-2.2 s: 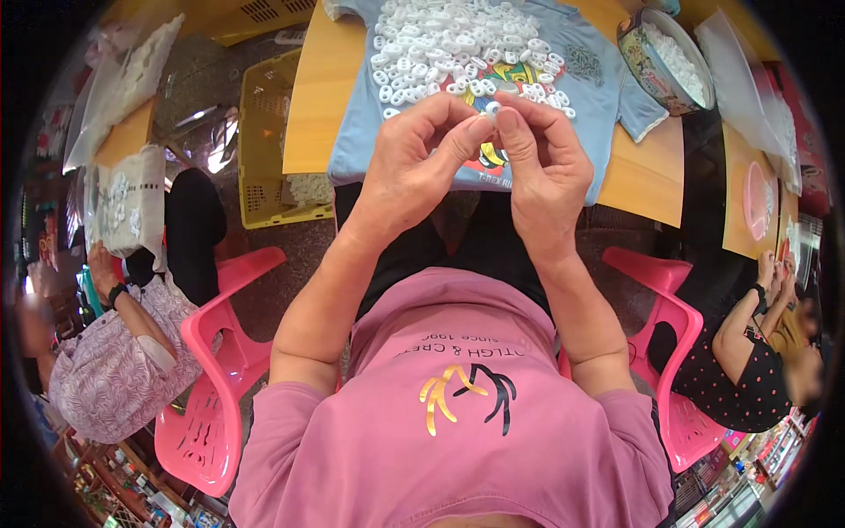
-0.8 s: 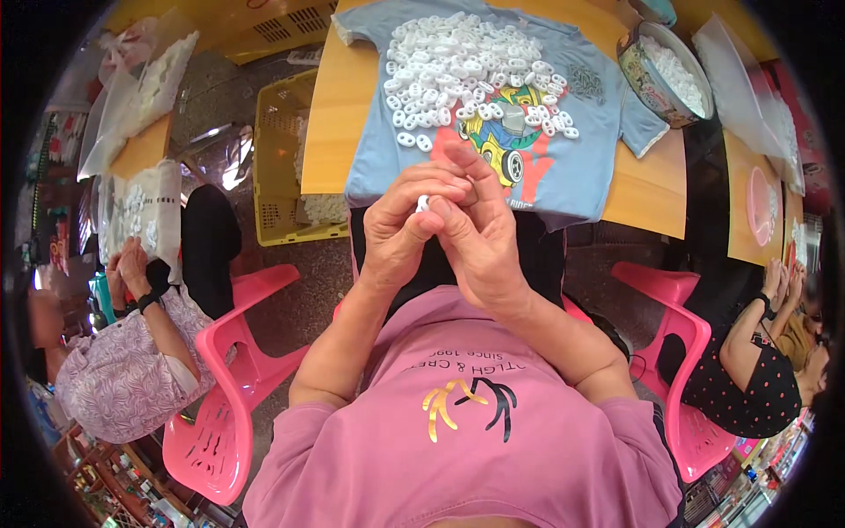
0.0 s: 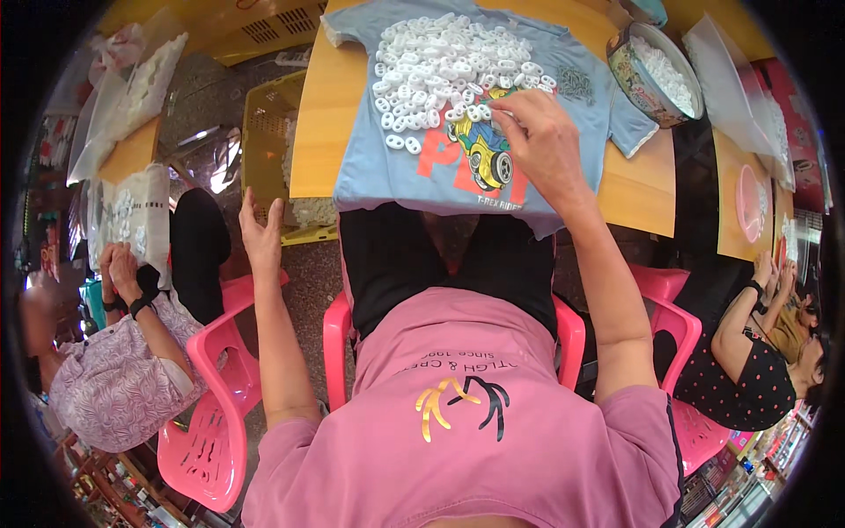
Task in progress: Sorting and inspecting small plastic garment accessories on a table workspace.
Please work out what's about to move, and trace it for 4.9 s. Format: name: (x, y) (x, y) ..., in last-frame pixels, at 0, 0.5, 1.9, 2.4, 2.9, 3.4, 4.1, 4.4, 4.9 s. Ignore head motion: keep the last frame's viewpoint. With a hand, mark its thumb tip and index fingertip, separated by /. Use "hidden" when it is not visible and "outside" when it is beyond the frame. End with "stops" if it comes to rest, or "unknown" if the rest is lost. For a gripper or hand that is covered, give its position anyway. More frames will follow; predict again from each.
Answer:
small white cord lock plunger: hidden hidden (515, 175) (528, 163) (524, 169) (526, 171) (523, 172) (524, 170) (526, 165)
left hand: (276, 200)/(251, 187) (291, 185)/(277, 158) (502, 183)/(516, 166) (521, 167)/(526, 158) (514, 172)/(521, 164) (520, 177)/(524, 166) (516, 176)/(520, 168) (518, 173)/(522, 165) (521, 170)/(524, 163)
right hand: (503, 114)/(503, 102) (489, 130)/(500, 119) (526, 173)/(510, 181) (601, 129)/(602, 122) (595, 107)/(600, 104) (573, 109)/(579, 107) (576, 110)/(579, 108) (583, 108)/(581, 98) (582, 107)/(580, 105)

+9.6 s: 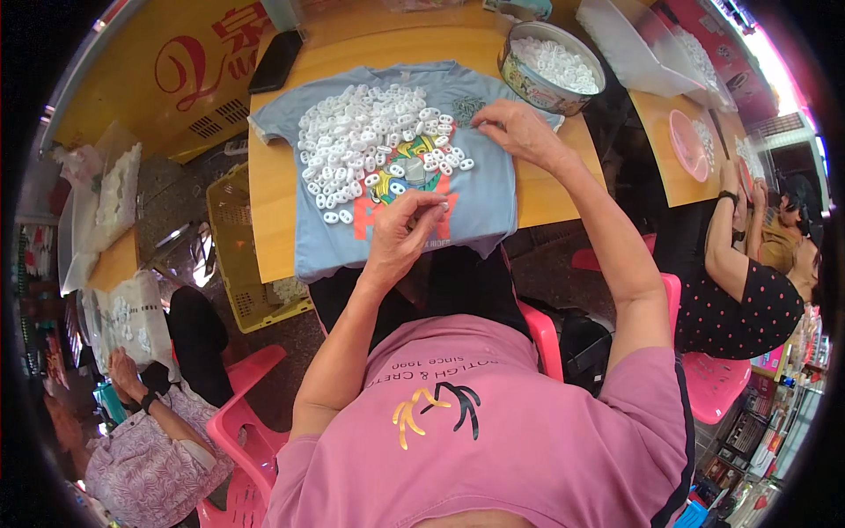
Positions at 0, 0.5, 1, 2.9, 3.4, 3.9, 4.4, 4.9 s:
small white cord lock plunger: (445, 205) (444, 205) (443, 206) (436, 201) (438, 184) (424, 179) (422, 178) (423, 187)
tiny metal spring: hidden hidden hidden (488, 130) (452, 180) (435, 178) (432, 175) (431, 187)
left hand: (440, 210)/(441, 202) (438, 210)/(441, 202) (439, 211)/(443, 202) (434, 206)/(435, 197) (435, 192)/(437, 184) (424, 189)/(423, 183) (418, 186)/(419, 182) (419, 197)/(419, 192)
right hand: (485, 126)/(484, 120) (477, 132)/(478, 125) (470, 133)/(472, 124) (499, 132)/(489, 132) (464, 179)/(454, 173) (449, 175)/(436, 168) (443, 173)/(434, 168) (440, 187)/(439, 182)

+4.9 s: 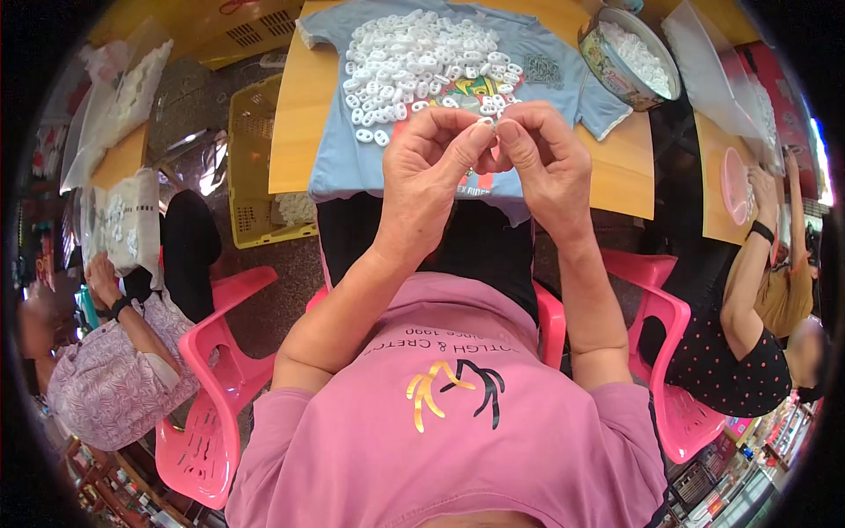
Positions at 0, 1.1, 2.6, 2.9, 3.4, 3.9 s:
small white cord lock plunger: (486, 121) (486, 165) (420, 133) (443, 129) (451, 127) (463, 125)
white oval cord lock shell: hidden hidden (458, 115) (457, 120) (480, 114) (485, 116)
left hand: (481, 129)/(480, 125) (483, 168)/(480, 169) (418, 140)/(420, 138) (436, 134)/(441, 129) (443, 132)/(448, 129) (458, 128)/(458, 128)
right hand: (505, 127)/(504, 122) (504, 171)/(511, 166) (462, 124)/(463, 110) (469, 128)/(472, 109) (489, 124)/(483, 111) (499, 126)/(490, 108)

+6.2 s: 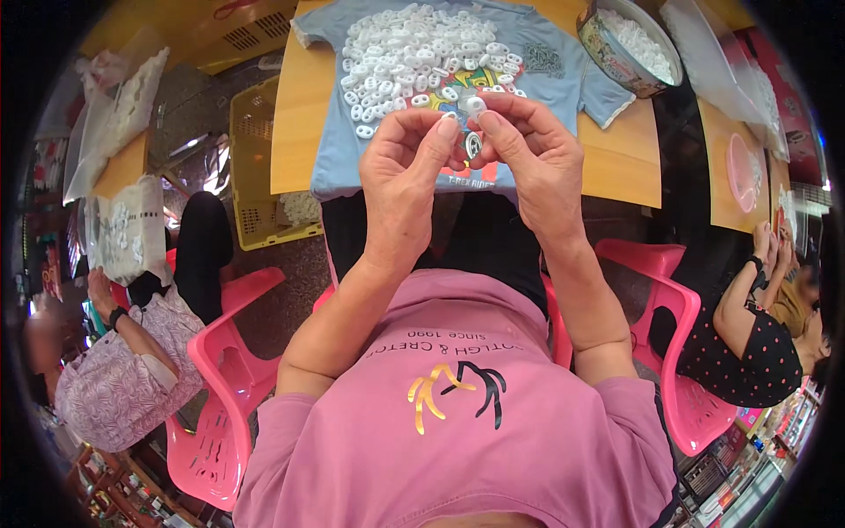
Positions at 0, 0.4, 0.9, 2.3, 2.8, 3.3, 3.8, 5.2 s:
white oval cord lock shell: (475, 106) (465, 110) (460, 112) (313, 194) hidden hidden hidden hidden
left hand: (448, 123)/(447, 121) (450, 119)/(448, 119) (451, 122)/(451, 124) (310, 199)/(334, 174) (255, 196)/(250, 187) (338, 182)/(351, 192) (414, 173)/(412, 183) (474, 140)/(473, 129)
right hand: (488, 121)/(481, 99) (477, 124)/(472, 104) (471, 124)/(467, 109) (421, 177)/(412, 132) (500, 93)/(503, 85) (466, 75)/(468, 66) (450, 67)/(458, 63) (490, 140)/(486, 138)

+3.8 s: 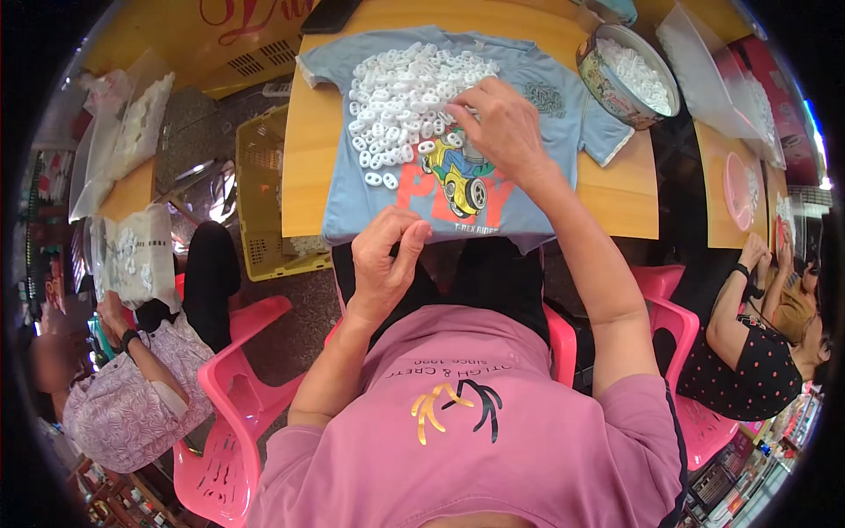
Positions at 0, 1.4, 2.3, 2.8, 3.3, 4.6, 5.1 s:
small white cord lock plunger: hidden (483, 182) (482, 173) (473, 168) (472, 168) (471, 181) (472, 175)
left hand: (422, 222)/(420, 230) (479, 189)/(477, 178) (475, 181)/(482, 166) (469, 174)/(473, 163) (469, 175)/(473, 164) (470, 187)/(472, 179) (470, 181)/(473, 175)
right hand: (454, 110)/(462, 106) (494, 190)/(490, 186) (536, 131)/(534, 123) (559, 137)/(556, 129) (535, 120)/(536, 114) (541, 128)/(545, 122) (556, 113)/(554, 105)

